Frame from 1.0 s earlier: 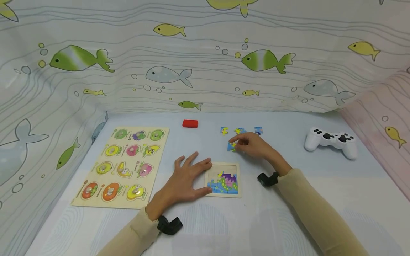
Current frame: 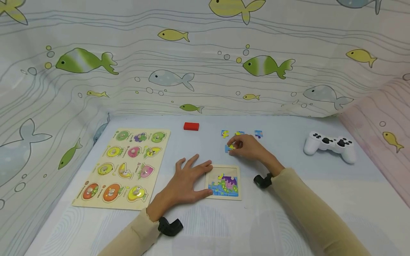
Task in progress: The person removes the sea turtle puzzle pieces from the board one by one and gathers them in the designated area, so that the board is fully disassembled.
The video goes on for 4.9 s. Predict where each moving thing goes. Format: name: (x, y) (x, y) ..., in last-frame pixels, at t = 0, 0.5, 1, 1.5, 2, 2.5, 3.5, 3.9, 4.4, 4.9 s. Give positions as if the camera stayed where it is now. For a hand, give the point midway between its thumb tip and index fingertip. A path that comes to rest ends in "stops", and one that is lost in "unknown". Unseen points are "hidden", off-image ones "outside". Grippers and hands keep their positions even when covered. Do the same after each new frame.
right hand: (225, 150) (222, 146) (221, 145) (220, 144) (223, 146) (223, 168) (218, 181) (218, 181) (217, 184) (217, 184)

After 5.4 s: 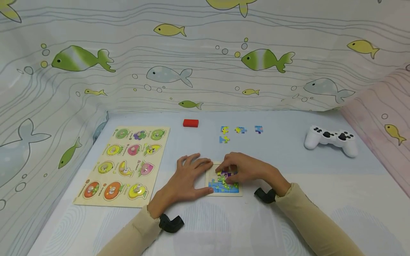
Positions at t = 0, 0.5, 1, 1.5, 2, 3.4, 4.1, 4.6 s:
green, yellow and purple puzzle piece: (224, 176) (224, 171) (233, 158) (241, 151) (240, 147) (239, 142) stops
right hand: (217, 179) (219, 171) (229, 158) (238, 151) (237, 147) (235, 141) (235, 139) (235, 143)

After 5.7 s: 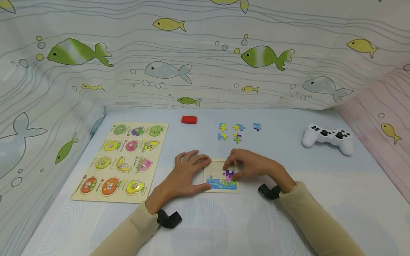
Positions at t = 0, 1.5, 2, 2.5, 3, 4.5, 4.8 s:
purple puzzle piece: (231, 174) (230, 174) (230, 174) (229, 171) (233, 163) (252, 145) (253, 142)
right hand: (224, 176) (226, 178) (226, 177) (226, 173) (230, 165) (249, 147) (250, 144)

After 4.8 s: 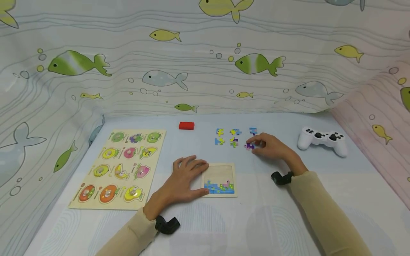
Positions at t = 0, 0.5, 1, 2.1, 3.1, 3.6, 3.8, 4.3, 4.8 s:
right hand: (247, 148) (246, 143) (247, 142) (254, 130) (244, 138) (221, 166) (214, 177) (208, 189) (208, 190)

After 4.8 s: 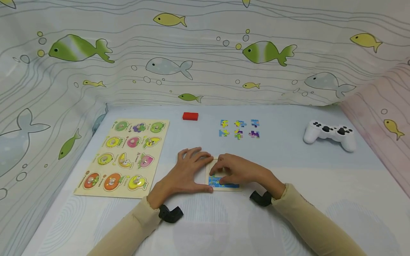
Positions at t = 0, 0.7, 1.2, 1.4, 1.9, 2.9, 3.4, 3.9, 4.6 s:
blue corner puzzle piece: (214, 181) (213, 181) (214, 181) (215, 177) (229, 155) (227, 148) (224, 147) stops
right hand: (212, 181) (210, 180) (210, 179) (211, 175) (226, 152) (222, 150) (219, 148) (217, 146) (221, 148)

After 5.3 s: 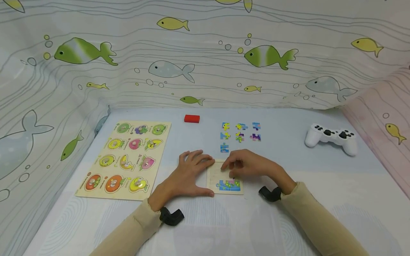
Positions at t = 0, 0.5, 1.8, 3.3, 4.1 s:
blue and green puzzle piece: (225, 186) (225, 186) (225, 185) (227, 173) (243, 152)
right hand: (223, 174) (222, 182) (221, 184) (225, 171) (241, 152)

